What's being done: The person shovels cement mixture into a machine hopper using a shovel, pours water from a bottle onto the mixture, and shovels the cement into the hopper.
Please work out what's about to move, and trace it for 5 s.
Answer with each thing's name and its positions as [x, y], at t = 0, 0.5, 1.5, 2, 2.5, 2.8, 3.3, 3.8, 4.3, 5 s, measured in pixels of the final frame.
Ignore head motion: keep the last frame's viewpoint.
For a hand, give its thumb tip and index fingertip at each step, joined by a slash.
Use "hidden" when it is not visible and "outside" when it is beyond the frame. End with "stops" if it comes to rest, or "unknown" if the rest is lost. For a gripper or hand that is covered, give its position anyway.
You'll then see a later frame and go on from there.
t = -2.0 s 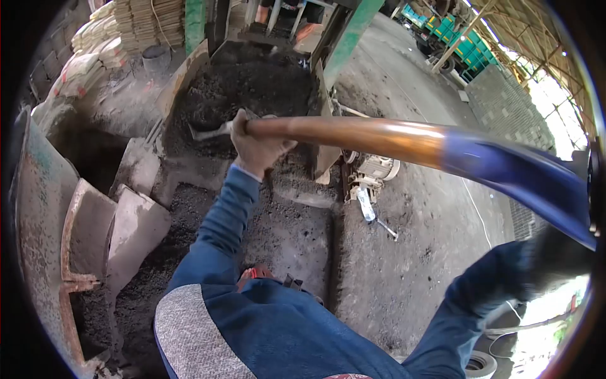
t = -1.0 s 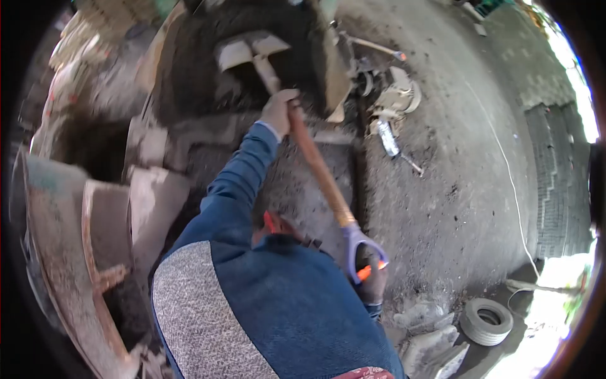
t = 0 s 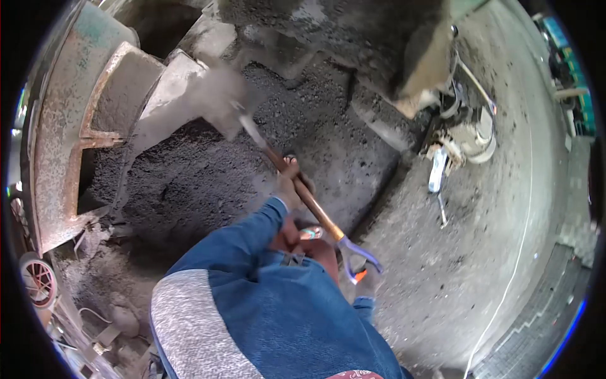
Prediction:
wooden shovel with purple D-grip: [290, 177] [340, 150] [286, 179] [286, 155] [336, 150] [286, 89] [294, 166] [283, 160] [329, 262] [290, 238]
left hand: [296, 165]/[299, 169] [343, 142]/[346, 147] [315, 184]/[313, 187] [306, 153]/[307, 159] [345, 150]/[345, 152] [294, 87]/[295, 89] [291, 157]/[295, 163] [296, 158]/[296, 163] [336, 256]/[338, 262] [290, 226]/[290, 231]
right hand: [367, 263]/[367, 263] [403, 196]/[402, 192] [378, 249]/[379, 247] [385, 228]/[382, 227] [390, 187]/[387, 186] [328, 101]/[331, 107] [387, 234]/[390, 233] [364, 243]/[363, 242] [387, 329]/[387, 326] [342, 293]/[343, 293]

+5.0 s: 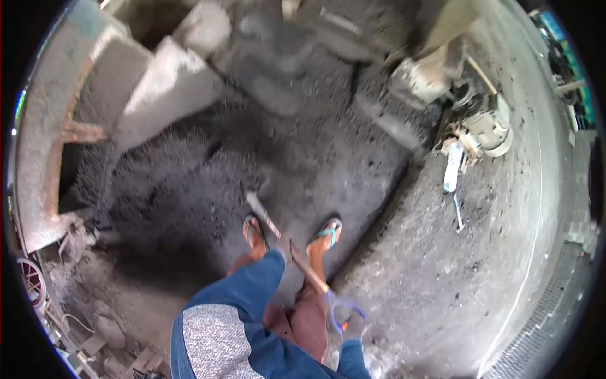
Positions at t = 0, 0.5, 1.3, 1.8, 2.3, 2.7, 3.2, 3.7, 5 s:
wooden shovel with purple D-grip: [289, 248] [281, 129] [332, 201] [293, 211] [271, 186] [564, 152] outside [251, 194] [286, 113]
left hand: [289, 234]/[289, 239] [321, 139]/[312, 148] [331, 191]/[337, 197] [292, 196]/[293, 201] [310, 185]/[304, 196] [556, 81]/[547, 106] outside [239, 167]/[240, 178] [287, 107]/[286, 110]
right hand: [352, 312]/[353, 311] [368, 250]/[364, 248] [405, 255]/[403, 253] [360, 268]/[362, 265] [361, 305]/[359, 304] [445, 364]/[453, 369] [369, 283]/[387, 278] [391, 273]/[391, 269] [341, 131]/[341, 134]

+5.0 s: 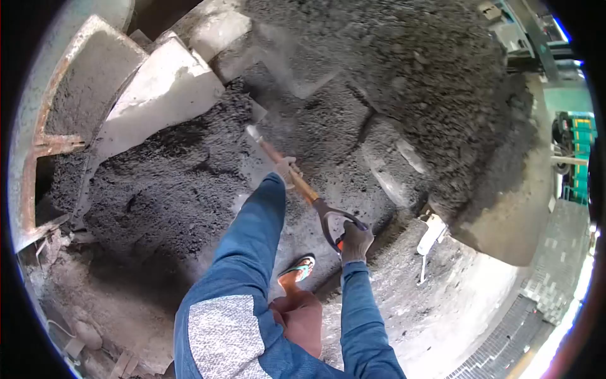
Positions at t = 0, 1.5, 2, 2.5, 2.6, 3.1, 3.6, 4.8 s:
wooden shovel with purple D-grip: [294, 176] [269, 309] [264, 322] [258, 284] [254, 267] [301, 172] [301, 204] [306, 347]
left hand: [294, 158]/[292, 165] [286, 307]/[285, 314] [274, 315]/[271, 318] [245, 303]/[239, 308] [239, 283]/[231, 290] [283, 174]/[266, 184] [250, 224]/[242, 224] [319, 367]/[314, 363]
right hand: [348, 223]/[347, 224] [330, 362]/[329, 360] outside [228, 338]/[235, 332] [218, 315]/[222, 306] [265, 210]/[259, 207] [265, 261]/[264, 260] outside

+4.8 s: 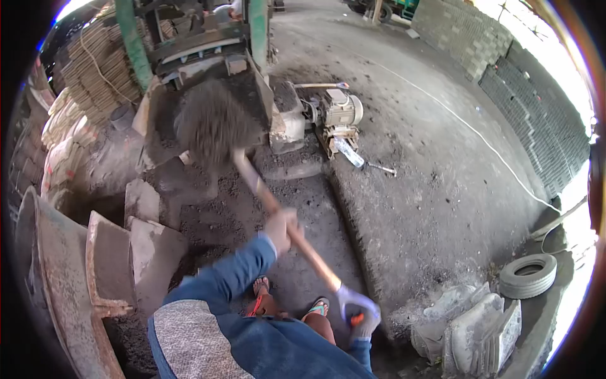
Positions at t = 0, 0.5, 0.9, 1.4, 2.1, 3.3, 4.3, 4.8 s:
wooden shovel with purple D-grip: [277, 214] [218, 159] [191, 149] [210, 237] [274, 246] [231, 135] [292, 204] [258, 157]
left hand: [293, 211]/[292, 215] [221, 129]/[224, 138] [188, 126]/[191, 132] [199, 216]/[204, 226] [279, 233]/[279, 238] [229, 113]/[230, 118] [292, 180]/[290, 185] [264, 143]/[268, 148]
right hand: [362, 308]/[363, 304] [264, 267]/[261, 262] [271, 249]/[278, 243] [329, 285]/[337, 278] [379, 316]/[378, 315] [331, 231]/[327, 233] [386, 311]/[379, 312] [334, 256]/[324, 261]

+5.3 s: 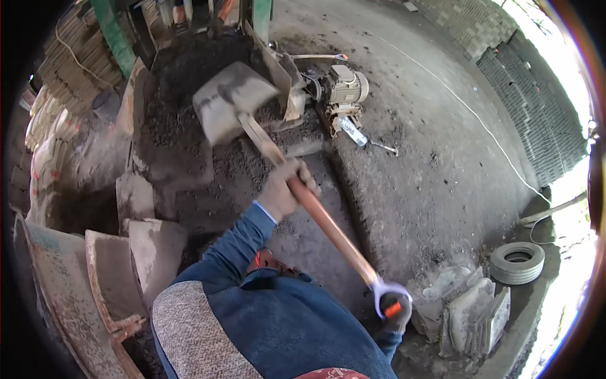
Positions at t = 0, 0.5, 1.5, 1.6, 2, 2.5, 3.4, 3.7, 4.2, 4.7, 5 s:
wooden shovel with purple D-grip: [296, 186] [312, 205] [139, 131] [167, 109] [237, 108] [265, 251] [340, 345] [335, 358] [315, 337] [280, 329] [287, 321]
left hand: [299, 164]/[300, 174] [318, 183]/[317, 192] [168, 124]/[197, 109] [165, 109]/[191, 100] [215, 79]/[219, 86] [253, 237]/[257, 241] [321, 347]/[325, 340] outside [400, 356]/[399, 349] [340, 362]/[343, 354] [355, 348]/[359, 340]
right hand: [400, 296]/[393, 296] [410, 323]/[403, 317] unknown

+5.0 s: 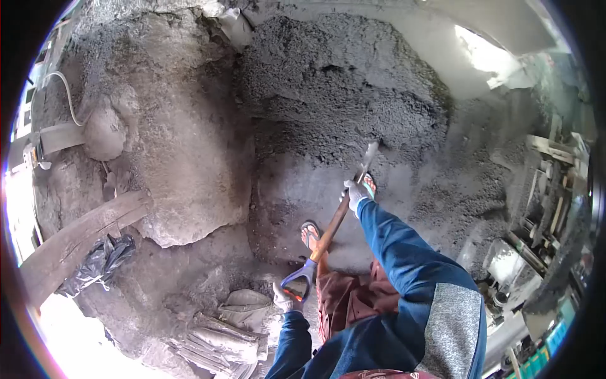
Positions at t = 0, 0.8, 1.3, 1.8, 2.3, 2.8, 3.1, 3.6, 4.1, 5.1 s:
wooden shovel with purple D-grip: [343, 207] [554, 275] [489, 280] [309, 284] [348, 226] [408, 260] [572, 284] [542, 324] outside [222, 104]
left hand: [273, 283]/[284, 291] [391, 332]/[383, 315] [291, 285]/[307, 291] [264, 359]/[270, 354] [295, 292]/[305, 297] [283, 309]/[295, 319] outside/[336, 376] [452, 347]/[461, 339] outside [183, 361]/[123, 290]
right hand: [345, 181]/[348, 185] [576, 235]/[573, 236] [531, 244]/[527, 244] [299, 281]/[301, 284] [345, 203]/[347, 207] [410, 250]/[412, 252] unknown

